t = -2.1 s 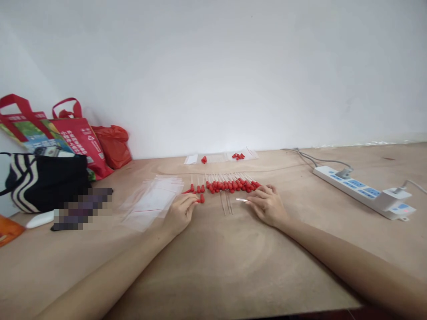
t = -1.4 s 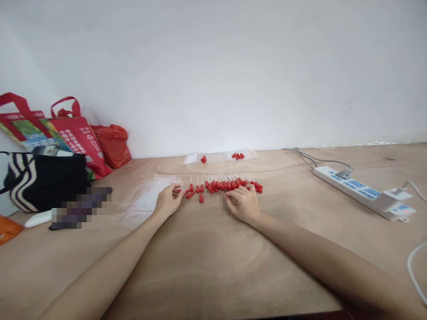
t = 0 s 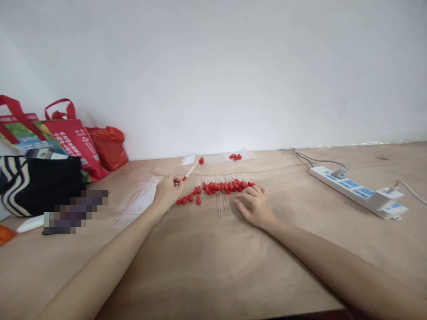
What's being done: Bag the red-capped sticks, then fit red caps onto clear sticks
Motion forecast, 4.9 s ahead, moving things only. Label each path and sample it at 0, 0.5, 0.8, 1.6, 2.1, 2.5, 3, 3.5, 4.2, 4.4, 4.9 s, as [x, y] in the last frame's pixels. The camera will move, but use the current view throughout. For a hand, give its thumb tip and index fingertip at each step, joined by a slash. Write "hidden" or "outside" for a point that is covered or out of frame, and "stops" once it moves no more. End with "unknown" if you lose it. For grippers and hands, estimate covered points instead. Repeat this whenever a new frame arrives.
red rubber cap: [183, 180] [215, 212] [216, 213] [215, 217] [193, 199] [178, 189] [179, 202] [178, 201] [176, 199] stops
clear glass stick: [191, 169] [225, 211] [225, 212] [224, 216] [230, 201] [227, 198] hidden hidden hidden hidden hidden
clear stick with red cap: [195, 188] [195, 188] [195, 188] [195, 188] [195, 188] [195, 188] [195, 188] [195, 188] [206, 192] [222, 213] [222, 215]
left hand: [184, 184]/[182, 187] [211, 214]/[212, 213] [216, 215]/[219, 209] [212, 216]/[213, 220] [189, 201]/[194, 197] [178, 192]/[176, 186] [179, 192]/[180, 197] [193, 189]/[190, 192] [197, 198]/[198, 198] [213, 216]/[214, 217] [218, 217]/[218, 219]
right hand: [237, 201]/[235, 198] [226, 214]/[223, 209] [226, 215]/[222, 211] [228, 216]/[227, 217] [236, 202]/[232, 201] [230, 200]/[226, 200] [215, 213]/[219, 202] [227, 200]/[226, 198] [232, 202]/[231, 185] [227, 213]/[223, 204] [225, 215]/[224, 216]

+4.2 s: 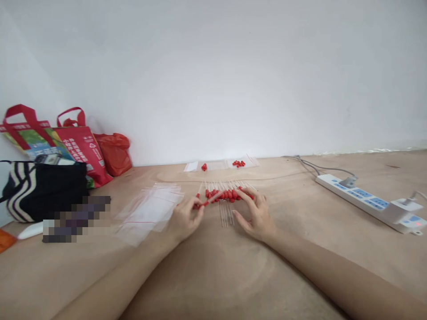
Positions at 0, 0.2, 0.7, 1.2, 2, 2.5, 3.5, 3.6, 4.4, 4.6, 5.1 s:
clear stick with red cap: [209, 200] [226, 223] [227, 225] [225, 223] [226, 213] [227, 208] [251, 207] hidden hidden hidden hidden
red rubber cap: [200, 199] [200, 199] [200, 199] [200, 199] [200, 199] [200, 199] [200, 188] [204, 196] [222, 225] [222, 224] [186, 194]
clear glass stick: hidden [200, 187] [200, 187] [200, 187] [200, 187] [200, 187] [204, 177] [206, 181] [229, 225] [229, 224] [241, 209]
left hand: [201, 206]/[202, 206] [217, 225]/[218, 226] [222, 226]/[222, 229] [211, 222]/[215, 226] [185, 200]/[182, 199] [217, 216]/[221, 214] [198, 191]/[195, 193] [204, 198]/[202, 199] [218, 225]/[219, 229] [214, 222]/[216, 228] [183, 197]/[185, 191]
right hand: [237, 211]/[236, 193] [232, 223]/[228, 212] [230, 225]/[229, 226] [234, 220]/[233, 222] [230, 213]/[228, 212] [230, 214]/[226, 206] [252, 198]/[250, 193] [246, 204]/[245, 189] [233, 224]/[232, 227] [235, 222]/[235, 226] [247, 211]/[241, 210]

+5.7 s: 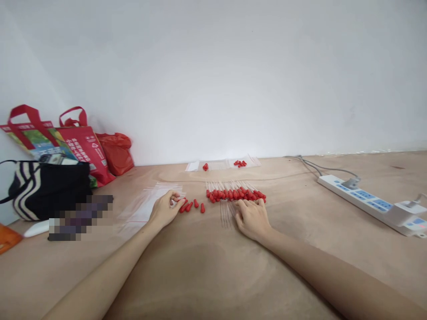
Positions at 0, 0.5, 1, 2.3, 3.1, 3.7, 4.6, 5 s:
red rubber cap: [207, 194] [209, 194] [212, 193] [191, 208] [182, 205] hidden hidden hidden
clear glass stick: [207, 185] [208, 185] [222, 188] [242, 205] [235, 216] hidden hidden hidden
red rubber cap: hidden hidden hidden [208, 194] [208, 194] [213, 202] [221, 217] [221, 224]
left hand: [184, 200]/[180, 198] [213, 201]/[212, 195] [210, 202]/[216, 200] [188, 212]/[195, 204] [191, 203]/[188, 198] [216, 194]/[217, 194] [220, 222]/[224, 213] [219, 223]/[219, 226]
right hand: [240, 211]/[238, 210] [239, 208]/[237, 207] [245, 205]/[243, 198] [250, 210]/[245, 208] [238, 211]/[239, 211] [249, 200]/[248, 208] [234, 219]/[232, 217] [235, 222]/[236, 224]

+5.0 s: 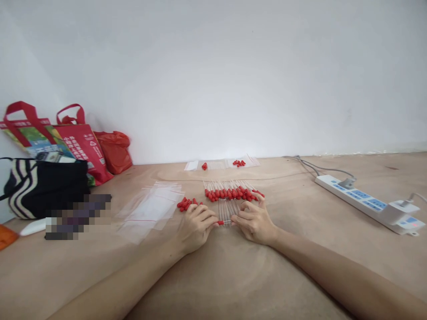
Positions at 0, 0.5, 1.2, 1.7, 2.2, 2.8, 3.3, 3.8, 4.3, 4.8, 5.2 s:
red rubber cap: [220, 223] [195, 200] [185, 205] hidden hidden hidden hidden hidden hidden hidden hidden
clear glass stick: [229, 222] [239, 201] [238, 213] hidden hidden hidden hidden hidden hidden hidden hidden
red rubber cap: hidden [207, 193] [207, 193] [207, 193] [203, 194] [225, 215] [224, 222] [224, 222] [224, 224] [199, 201] [193, 200]
clear glass stick: hidden hidden hidden hidden [212, 187] [233, 215] [233, 221] [233, 222] [233, 224] [243, 201] [243, 208]
left hand: [218, 222]/[218, 225] [190, 201]/[195, 199] [193, 204]/[193, 202] [212, 199]/[207, 195] [201, 200]/[201, 200] [218, 217]/[222, 217] [219, 220]/[220, 223] [218, 220]/[220, 224] [217, 221]/[218, 226] [195, 206]/[201, 199] [195, 202]/[193, 201]
right hand: [233, 221]/[234, 222] [246, 204]/[242, 205] [242, 208]/[241, 209] [247, 200]/[245, 205] [246, 205]/[241, 198] [233, 219]/[231, 215] [235, 221]/[235, 222] [236, 223]/[238, 224] [238, 224]/[238, 225] [249, 204]/[243, 202] [246, 206]/[243, 206]

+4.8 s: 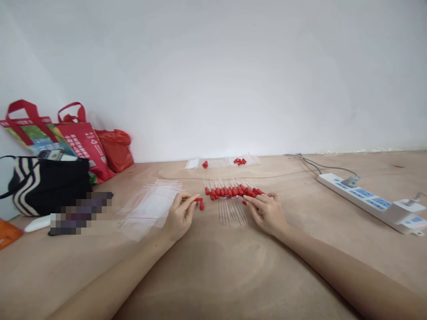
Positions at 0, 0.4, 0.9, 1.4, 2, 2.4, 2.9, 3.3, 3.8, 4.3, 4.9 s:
red rubber cap: [207, 191] [207, 191] [207, 191] [208, 192] [202, 188] [219, 215] [218, 225] [192, 214] [198, 197] hidden hidden
clear glass stick: hidden hidden hidden hidden [212, 185] [228, 215] [229, 223] [245, 210] [244, 208] hidden hidden
left hand: [195, 204]/[201, 197] [195, 200]/[193, 199] [201, 200]/[199, 199] [209, 186]/[203, 195] [202, 191]/[202, 192] [218, 217]/[218, 215] [218, 225]/[217, 228] [194, 213]/[199, 212] [202, 199]/[200, 198] [215, 192]/[209, 194] [210, 189]/[205, 199]
right hand: [250, 202]/[243, 200] [247, 204]/[244, 204] [240, 217]/[240, 205] [251, 202]/[253, 203] [251, 197]/[250, 193] [234, 216]/[228, 212] [236, 223]/[232, 224] [248, 210]/[243, 210] [247, 204]/[242, 203] [232, 217]/[234, 207] [247, 198]/[245, 200]

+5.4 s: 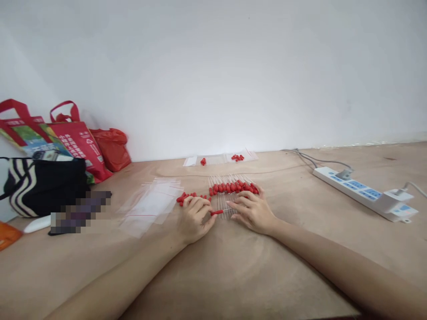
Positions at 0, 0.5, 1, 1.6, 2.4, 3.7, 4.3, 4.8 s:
red rubber cap: [218, 212] [218, 216] [170, 184] [182, 197] hidden hidden hidden hidden
clear glass stick: [228, 211] [227, 215] [239, 197] [239, 205] hidden hidden hidden hidden
red rubber cap: hidden hidden [211, 191] [211, 191] [215, 188] [219, 215] [192, 192] [195, 195]
clear glass stick: hidden hidden hidden hidden hidden [229, 214] [244, 201] hidden
left hand: [214, 213]/[212, 214] [219, 216]/[218, 218] [172, 186]/[175, 185] [192, 195]/[189, 195] [216, 187]/[218, 189] [213, 214]/[213, 217] [193, 194]/[191, 189] [207, 193]/[201, 193]
right hand: [232, 215]/[227, 205] [234, 216]/[232, 217] [248, 198]/[244, 199] [241, 202]/[238, 201] [248, 191]/[247, 203] [242, 210]/[238, 213] [247, 197]/[243, 198] [235, 211]/[236, 201]

